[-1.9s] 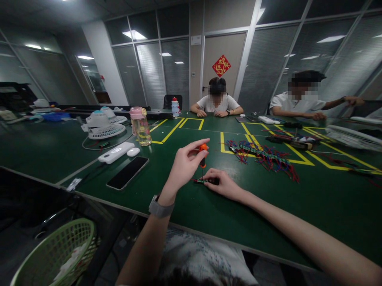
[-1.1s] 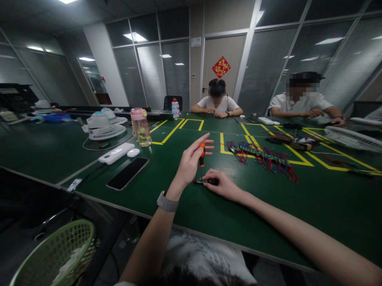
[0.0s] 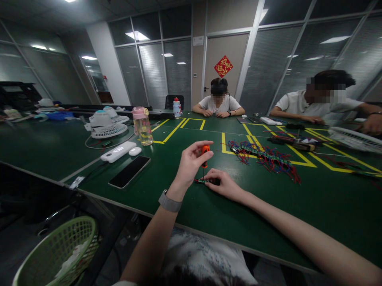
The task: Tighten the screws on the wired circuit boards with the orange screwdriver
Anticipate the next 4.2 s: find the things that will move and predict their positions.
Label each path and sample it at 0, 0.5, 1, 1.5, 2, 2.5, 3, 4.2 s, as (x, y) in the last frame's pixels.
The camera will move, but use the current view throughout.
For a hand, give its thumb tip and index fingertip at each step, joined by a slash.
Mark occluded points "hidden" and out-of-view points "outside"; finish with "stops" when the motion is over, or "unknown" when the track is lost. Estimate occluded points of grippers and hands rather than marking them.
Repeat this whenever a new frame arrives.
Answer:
left hand: (212, 152)/(212, 142) (210, 149)/(214, 143) (207, 146)/(212, 142) (210, 149)/(211, 143) (208, 147)/(213, 141) (206, 146)/(212, 141) (211, 150)/(215, 145) (208, 148)/(210, 140)

